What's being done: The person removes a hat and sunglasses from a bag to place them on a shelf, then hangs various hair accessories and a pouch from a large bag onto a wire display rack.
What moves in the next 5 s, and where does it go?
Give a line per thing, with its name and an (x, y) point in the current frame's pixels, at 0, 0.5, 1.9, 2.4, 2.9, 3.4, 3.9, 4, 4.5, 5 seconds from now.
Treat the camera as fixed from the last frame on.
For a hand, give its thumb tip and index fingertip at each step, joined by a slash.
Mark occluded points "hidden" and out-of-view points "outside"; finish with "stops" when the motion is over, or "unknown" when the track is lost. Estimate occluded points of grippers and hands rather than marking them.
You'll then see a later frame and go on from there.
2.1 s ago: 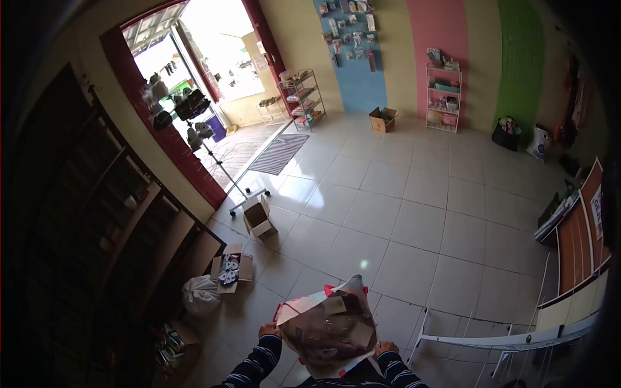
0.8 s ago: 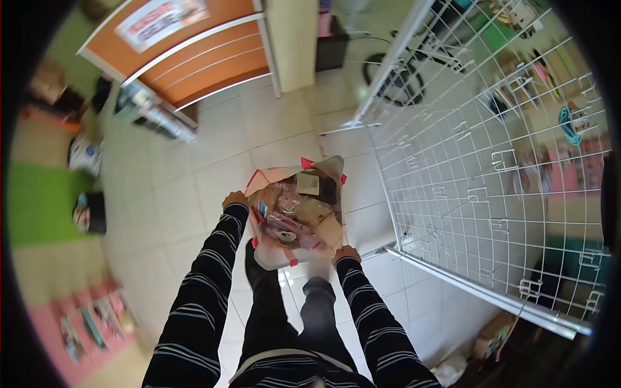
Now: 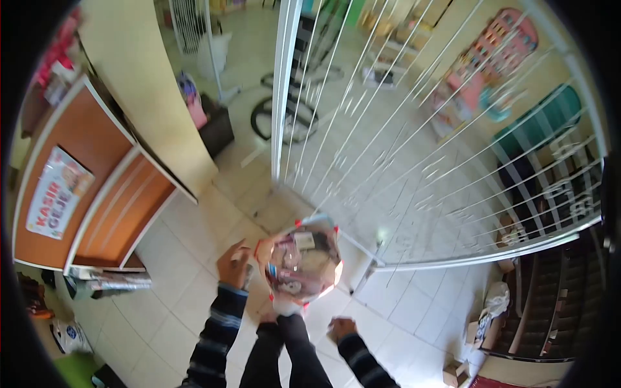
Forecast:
dark brown hair claw on card: hidden hidden (393, 306) (543, 132) (492, 98) (499, 87) hidden hidden hidden hidden
pink pouch in clear packaging: (289, 279) (289, 279) (289, 279) (289, 279) (289, 279) (289, 279) (289, 279) (289, 279) (296, 308) (353, 324)
grey cloth: hidden hidden (341, 288) (541, 110) (469, 82) (311, 296) (247, 352) (247, 354) (276, 325) hidden

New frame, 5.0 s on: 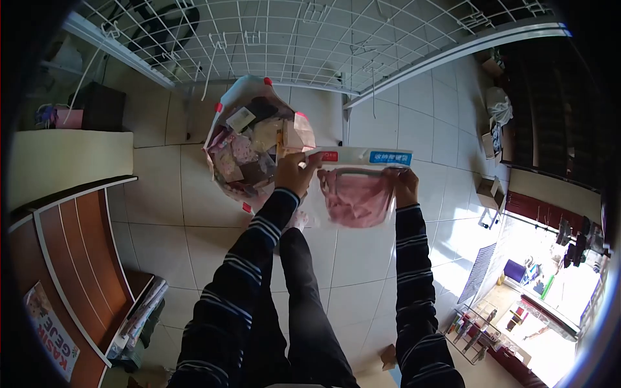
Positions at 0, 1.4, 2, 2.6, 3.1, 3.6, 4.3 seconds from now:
pink pouch in clear packaging: (358, 189) (362, 85) stops
grey cloth: hidden hidden hidden hidden (219, 320) outside hidden
left hand: (322, 156)/(314, 168) (339, 69)/(328, 63) (291, 379)/(280, 377) (274, 368)/(260, 362) (228, 310)/(228, 299) unknown
right hand: (388, 172)/(389, 166) (392, 81)/(393, 83) (343, 342)/(349, 338) (278, 196)/(275, 189) (284, 225)/(278, 217) unknown

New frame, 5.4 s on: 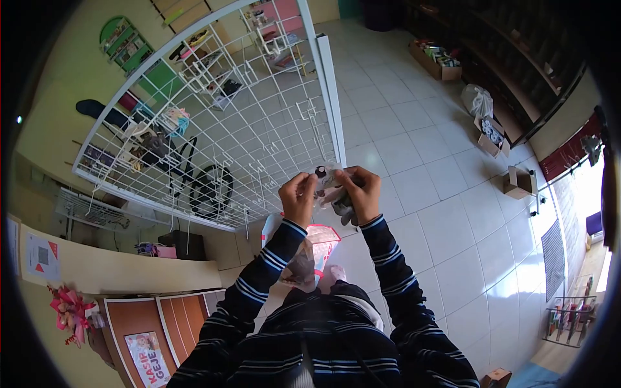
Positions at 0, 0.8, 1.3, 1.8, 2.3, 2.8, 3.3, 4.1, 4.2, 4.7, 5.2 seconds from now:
hair clip pack with white card: (325, 182) (334, 182) (311, 125) (317, 122) stops
brown accessory in clear labelled wrapper: (300, 268) (300, 268) (300, 268) (300, 268) (300, 266) (271, 287) (272, 277) (332, 249) (336, 241) (340, 218) (340, 220)
grey cloth: (344, 209) (353, 212) (326, 143) (334, 267) (326, 273) (314, 282) (291, 299) (341, 271) (344, 258) (347, 228) (346, 231)
left hand: (313, 177)/(311, 187) (324, 164)/(324, 176) (297, 119)/(294, 119) (306, 343)/(303, 337) (316, 342)/(314, 338) (246, 292)/(268, 279) (264, 274)/(263, 259) (326, 254)/(318, 235) (332, 235)/(330, 226) (335, 210)/(333, 210) (333, 215)/(333, 214)
right hand: (339, 173)/(342, 178) (349, 176)/(349, 180) (318, 122)/(324, 122) (324, 256)/(325, 255) (300, 266)/(305, 262) (304, 299)/(293, 296) (276, 280)/(271, 264) (342, 248)/(343, 245) (344, 237)/(345, 234) (342, 211)/(343, 209) (342, 214)/(343, 213)

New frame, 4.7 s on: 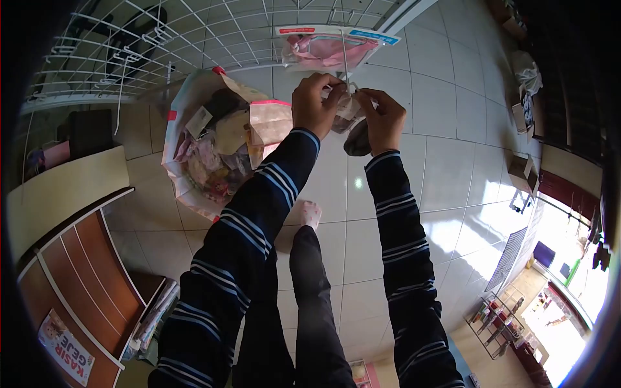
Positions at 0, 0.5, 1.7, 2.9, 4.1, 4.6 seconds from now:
brown accessory in clear labelled wrapper: (344, 109) (346, 115) (329, 58) stops
grey cloth: (358, 140) (360, 149) (300, 233) hidden hidden hidden
left hand: (343, 88)/(339, 87) (342, 99)/(340, 98) (261, 154)/(251, 154) unknown
right hand: (361, 96)/(362, 93) (362, 106)/(364, 103) (304, 196)/(308, 188) unknown

